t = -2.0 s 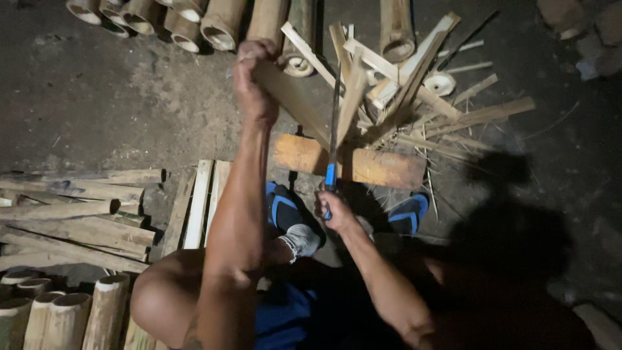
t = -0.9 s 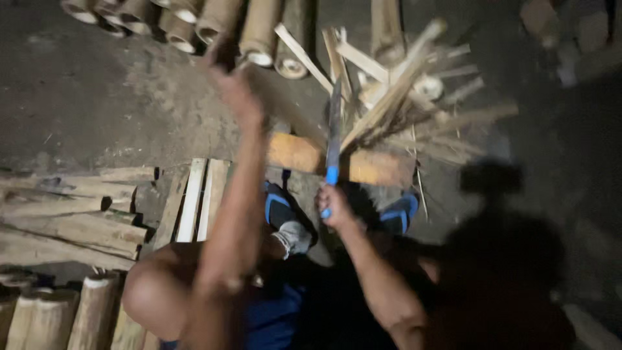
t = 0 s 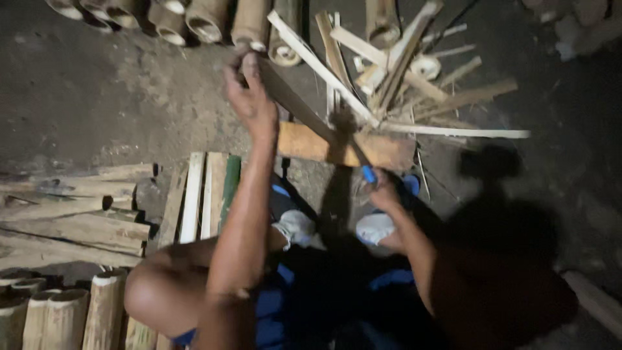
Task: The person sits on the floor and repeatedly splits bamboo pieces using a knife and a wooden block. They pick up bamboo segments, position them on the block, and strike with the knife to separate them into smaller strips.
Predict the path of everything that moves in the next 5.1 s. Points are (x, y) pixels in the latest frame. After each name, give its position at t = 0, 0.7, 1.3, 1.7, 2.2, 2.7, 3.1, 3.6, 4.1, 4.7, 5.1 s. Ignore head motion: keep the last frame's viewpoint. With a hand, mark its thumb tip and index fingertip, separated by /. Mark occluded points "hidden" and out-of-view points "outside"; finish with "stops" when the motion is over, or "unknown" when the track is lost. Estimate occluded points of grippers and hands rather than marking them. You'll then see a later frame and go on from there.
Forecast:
machete with blue handle: (354, 148) (315, 118) (334, 147) (319, 145) (347, 159) (345, 160) (339, 147) (309, 125) (316, 124) (303, 122) (327, 142)
tan bamboo slat: (292, 99) (310, 135) (308, 130) (300, 126) (301, 133) (299, 136) (303, 122) (295, 114) (293, 119) (294, 122) (291, 116)
left hand: (260, 62)/(253, 50) (310, 124)/(299, 117) (296, 116)/(287, 111) (279, 110)/(271, 107) (268, 111)/(264, 108) (269, 118)/(265, 111) (297, 103)/(279, 90) (284, 92)/(270, 95) (281, 104)/(266, 97) (287, 106)/(273, 99) (283, 92)/(267, 92)
right hand: (366, 183)/(372, 171) (344, 192)/(350, 170) (348, 191)/(355, 175) (331, 185)/(337, 172) (344, 184)/(350, 172) (350, 191)/(355, 172) (348, 187)/(357, 174) (326, 176)/(332, 160) (341, 185)/(349, 169) (336, 187)/(342, 175) (337, 177)/(343, 164)

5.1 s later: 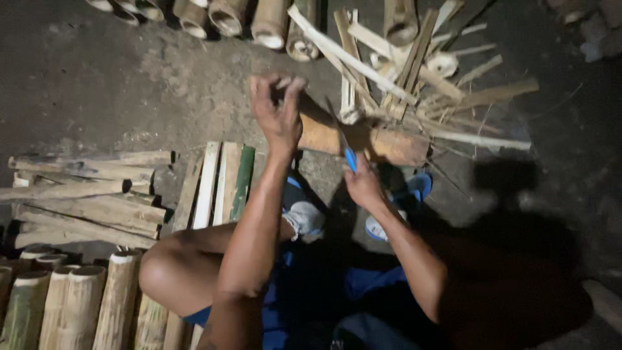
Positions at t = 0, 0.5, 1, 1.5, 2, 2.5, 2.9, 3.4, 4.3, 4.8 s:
machete with blue handle: (341, 136) (348, 138) (361, 148) (359, 153) (320, 122) (347, 149) (341, 150) (362, 155) (347, 145) (358, 140)
tan bamboo slat: (306, 104) (308, 101) (279, 77) (302, 93) (307, 115) (297, 114) (312, 120) (306, 116) (298, 104) (264, 67)
left hand: (300, 80)/(285, 79) (282, 69)/(265, 64) (294, 97)/(277, 87) (319, 103)/(308, 102) (274, 86)/(295, 87) (242, 86)/(262, 90) (275, 85)/(289, 100) (295, 86)/(270, 68) (289, 72)/(265, 67) (282, 95)/(273, 88)
right hand: (349, 171)/(356, 159) (352, 169)/(360, 156) (364, 186)/(369, 173) (362, 195)/(364, 187) (341, 181)/(348, 166) (351, 181)/(358, 166) (351, 180)/(358, 165) (365, 186)/(374, 170) (351, 176)/(360, 160) (363, 181)/(370, 168)

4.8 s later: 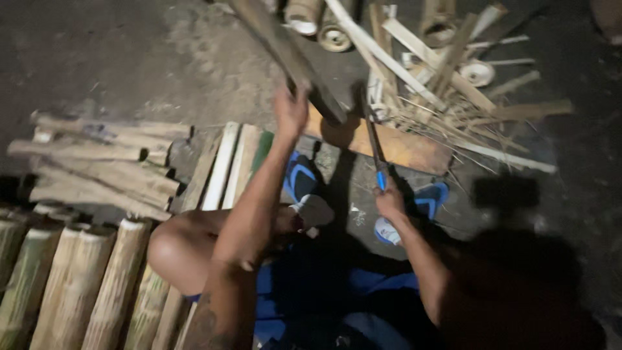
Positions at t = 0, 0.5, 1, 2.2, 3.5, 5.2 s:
machete with blue handle: (373, 141) (270, 139) (228, 160) (330, 98) (430, 115) (461, 117)
tan bamboo slat: (287, 56) (190, 127) (118, 173) (118, 173) hidden hidden
pale bamboo slat: (221, 165) (221, 165) (221, 165) (228, 82) (423, 152) (475, 141)
left hand: (305, 87)/(295, 79) (237, 152)/(218, 161) (149, 177)/(128, 194) (260, 104)/(242, 88) (411, 168)/(419, 117) outside
right hand: (373, 183)/(382, 171) (298, 178)/(305, 175) (264, 191)/(268, 185) (345, 174)/(351, 150) (428, 199)/(437, 170) (471, 167)/(480, 157)

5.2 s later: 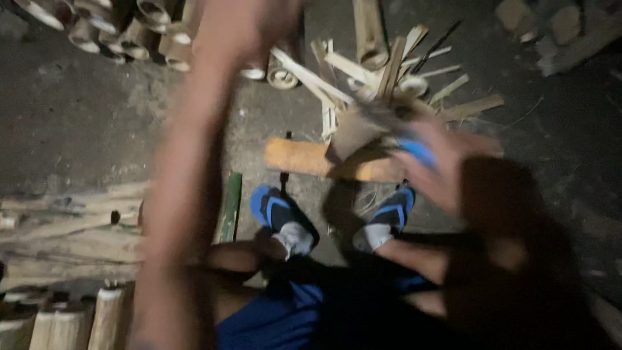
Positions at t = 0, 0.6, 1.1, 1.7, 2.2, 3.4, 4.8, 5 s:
machete with blue handle: (364, 112) (331, 138) (308, 150) (308, 145) (310, 145) (323, 158) (300, 125) (332, 176)
pale bamboo slat: (358, 126) (350, 149) (335, 146) (339, 127) (265, 126) (294, 110) (284, 136) (288, 142)
left hand: (291, 4)/outside (317, 73)/(303, 63) (307, 95)/(291, 91) (298, 108)/(295, 109) (223, 93)/(223, 80) (296, 79)/(279, 43) (289, 124)/(280, 118) (278, 120)/(271, 115)
right hand: (384, 152)/(391, 142) (372, 173)/(378, 167) (351, 174)/(350, 147) (340, 178)/(340, 161) (311, 194)/(315, 190) (329, 185)/(329, 176) (334, 196)/(338, 187) (338, 189)/(342, 185)

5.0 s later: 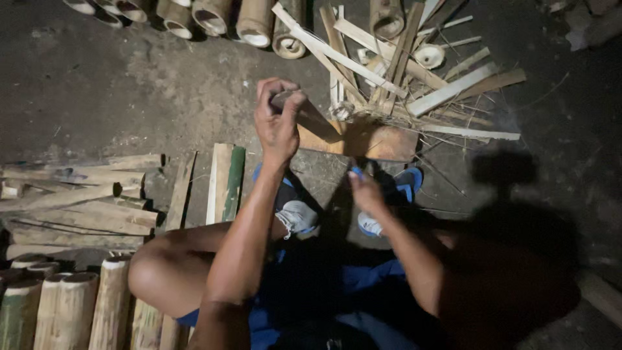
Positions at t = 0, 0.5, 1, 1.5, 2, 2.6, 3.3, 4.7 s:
machete with blue handle: (348, 156) (336, 148) (320, 132) (342, 157) (324, 127) (351, 148) (351, 153) (346, 144)
pale bamboo slat: (309, 117) (305, 113) (301, 102) (305, 114) (309, 110) (283, 93) (290, 104) (289, 103)
left hand: (300, 92)/(293, 86) (283, 86)/(277, 80) (301, 97)/(294, 80) (298, 95)/(286, 88) (301, 77)/(289, 76) (297, 103)/(282, 92) (303, 103)/(298, 93) (297, 93)/(267, 67)
right hand: (354, 170)/(358, 166) (336, 169)/(345, 162) (338, 183)/(344, 174) (343, 176)/(348, 176) (331, 157)/(334, 157) (356, 183)/(356, 192) (355, 186)/(357, 189) (355, 172)/(359, 168)

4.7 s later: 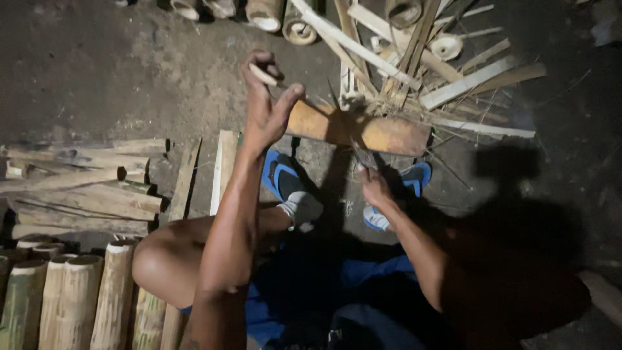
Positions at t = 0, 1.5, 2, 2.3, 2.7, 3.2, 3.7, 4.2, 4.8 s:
machete with blue handle: (350, 136) (313, 115) (245, 154) (223, 155) (219, 158) (242, 128) (377, 78) (381, 95) (385, 98)
pale bamboo slat: (292, 95) (201, 67) (148, 152) (77, 169) stops
narrow weathered bamboo slat: (186, 179) (186, 179) (186, 179) (186, 179) (164, 203) (144, 136) (342, 112) (381, 145) (385, 149)
left hand: (300, 86)/(269, 58) (229, 85)/(212, 83) (192, 161)/(180, 173) (143, 174)/(136, 191) (191, 182)/(175, 176) (185, 133)/(156, 125) (343, 124)/(326, 82) (371, 156)/(373, 114) (377, 157)/(375, 116)
right hand: (359, 166)/(363, 161) (334, 150)/(334, 162) (280, 177)/(288, 187) (263, 180)/(272, 188) (259, 186)/(269, 192) (277, 174)/(285, 180) (377, 167)/(380, 138) (391, 185)/(392, 162) (397, 188)/(405, 162)

